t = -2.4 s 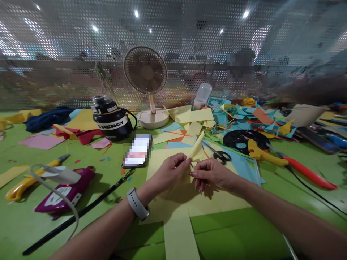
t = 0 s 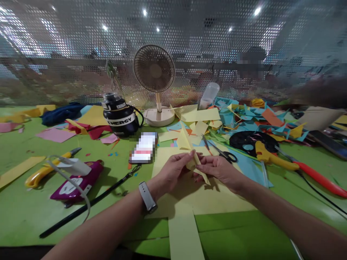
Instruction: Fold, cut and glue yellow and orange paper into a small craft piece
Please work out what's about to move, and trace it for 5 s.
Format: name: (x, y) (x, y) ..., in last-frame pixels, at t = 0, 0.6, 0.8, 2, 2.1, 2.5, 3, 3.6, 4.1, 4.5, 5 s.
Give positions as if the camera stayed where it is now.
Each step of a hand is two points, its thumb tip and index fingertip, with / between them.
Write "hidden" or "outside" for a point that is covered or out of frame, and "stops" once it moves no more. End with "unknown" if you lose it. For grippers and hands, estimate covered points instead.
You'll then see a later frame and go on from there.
folded yellow paper piece: (192, 157) (187, 155) (189, 157) (190, 152) (191, 152) (191, 151) (187, 151) stops
left hand: (196, 151)/(203, 158) (190, 148)/(192, 154) unknown
right hand: (195, 168)/(194, 169) (202, 165)/(197, 155) (200, 170)/(192, 164) (201, 156)/(203, 162) (201, 156)/(203, 162) (202, 155)/(204, 161) (201, 156)/(203, 161) (200, 158)/(200, 162) (200, 157)/(201, 159) (198, 157)/(200, 164) (198, 159)/(199, 166)

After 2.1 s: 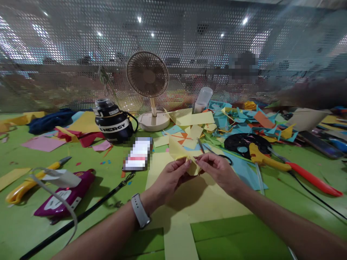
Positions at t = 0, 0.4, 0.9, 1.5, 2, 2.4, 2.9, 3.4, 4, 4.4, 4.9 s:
folded yellow paper piece: (185, 157) (185, 156) (182, 156) (181, 157) (180, 155) (180, 157) (180, 157) (180, 157) (190, 163) (193, 163) (191, 161)
left hand: (194, 162)/(199, 162) (194, 163)/(196, 162) (196, 165)/(197, 163) (195, 164)/(195, 166) (195, 162)/(194, 165) (193, 161)/(193, 161) (193, 162)/(192, 163) (193, 162)/(192, 163) (201, 178)/(201, 179) (192, 180)/(194, 182) (181, 153)/(180, 158)
right hand: (196, 161)/(198, 167) (197, 160)/(199, 166) (196, 161)/(198, 166) (195, 163)/(195, 167) (195, 162)/(196, 164) (193, 162)/(195, 169) (193, 165)/(194, 171) (190, 172)/(193, 182) (199, 163)/(198, 168) (200, 160)/(206, 168) (195, 172)/(198, 177)

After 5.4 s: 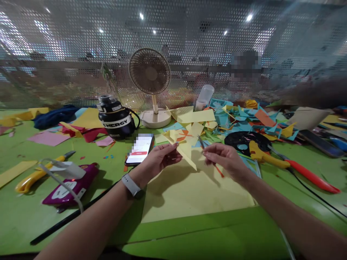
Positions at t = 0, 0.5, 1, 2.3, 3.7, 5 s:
folded yellow paper piece: (183, 149) (192, 160) (189, 149) stops
left hand: (179, 145)/(178, 150) (190, 158)/(189, 164) (191, 157)/(191, 161) (196, 162)/(198, 162) (193, 157)/(196, 158) (198, 163)/(191, 167)
right hand: (202, 157)/(201, 158) (197, 176)/(191, 174) (198, 162)/(201, 168) (197, 162)/(203, 169) (194, 161)/(196, 168) (196, 158)/(203, 169)

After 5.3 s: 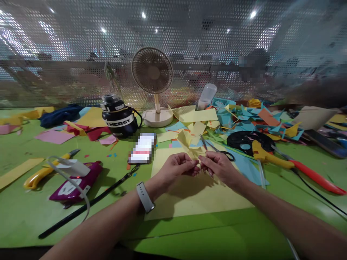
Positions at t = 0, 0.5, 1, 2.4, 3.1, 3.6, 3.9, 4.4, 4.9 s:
folded yellow paper piece: (190, 148) (197, 146) (194, 152) (198, 166) (195, 165) (197, 164) (195, 164) (194, 161) (188, 159)
left hand: (200, 162)/(193, 165) (192, 160)/(190, 163) (183, 157)/(183, 161) (189, 153)/(189, 154) (189, 150)/(187, 151) (190, 155)/(189, 147) (189, 155)/(190, 149) (189, 151)/(190, 148) (176, 141)/(178, 137)
right hand: (198, 157)/(203, 168) (217, 138)/(213, 152) (208, 148)/(206, 152) (209, 152)/(201, 156) (200, 156)/(199, 159) (202, 153)/(202, 159) (202, 153)/(201, 156) (202, 156)/(201, 154) (203, 160)/(198, 154)

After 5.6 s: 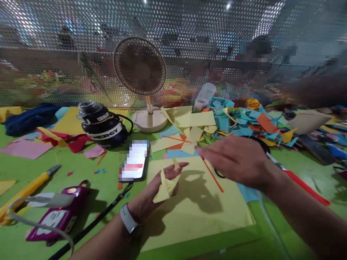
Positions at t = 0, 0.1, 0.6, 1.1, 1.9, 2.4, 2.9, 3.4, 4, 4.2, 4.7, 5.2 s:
folded yellow paper piece: (179, 170) (178, 169) (175, 167) (187, 173) (195, 172) stops
large yellow paper sheet: (195, 202) (195, 202) (195, 202) (195, 202) (195, 202) (195, 202) (195, 202) (195, 202) (211, 201) (213, 202) (208, 209) (193, 190)
light blue paper sheet: (248, 193) (248, 193) (248, 193) (248, 193) (248, 193) (248, 193) (248, 193) (248, 193) (192, 159) (191, 157) (198, 153) (185, 146)
right hand: (210, 160)/(196, 153) (203, 166)/(189, 157) (188, 172)/(182, 172) (188, 155)/(183, 155) (177, 155)/(173, 151) (197, 145)/(194, 138) (192, 142)/(192, 139) (186, 155)/(190, 151) (197, 167)/(196, 161) (198, 168)/(195, 163) (203, 166)/(202, 162) (193, 155)/(189, 154)

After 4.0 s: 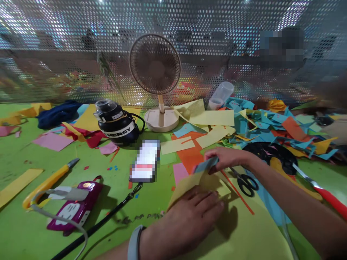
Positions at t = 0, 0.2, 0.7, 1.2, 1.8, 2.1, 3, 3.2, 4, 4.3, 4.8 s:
black-handled scissors: (242, 181) (242, 181) (242, 181) (242, 181) (242, 181) (242, 181) (242, 181) (242, 181) (245, 174) (247, 170) (208, 156)
short thin orange paper strip: (186, 142) (186, 142) (186, 142) (186, 142) (186, 142) (186, 140) (220, 195) (220, 195) (188, 157) (180, 164) (174, 157)
large yellow paper sheet: (225, 217) (227, 217) (220, 225) (204, 200) (209, 208) stops
light blue paper sheet: (206, 166) (206, 164) (214, 160) (198, 150) (197, 156) stops
left hand: (215, 227)/(225, 205) (217, 226)/(227, 214) (194, 196)/(203, 174) (161, 149)/(161, 138) (205, 201)/(201, 169) (209, 213)/(203, 172) (219, 201)/(220, 205) (224, 200)/(220, 205) (189, 161)/(187, 165) (186, 161)/(186, 161) (167, 166)/(168, 167)
right hand: (209, 174)/(208, 168) (211, 176)/(207, 169) (217, 174)/(215, 169) (205, 161)/(201, 158) (196, 143)/(195, 141) (192, 140)/(192, 138) (224, 192)/(221, 194) (228, 188)/(224, 188) (244, 183)/(250, 180) (248, 176)/(252, 174) (210, 163)/(212, 166)

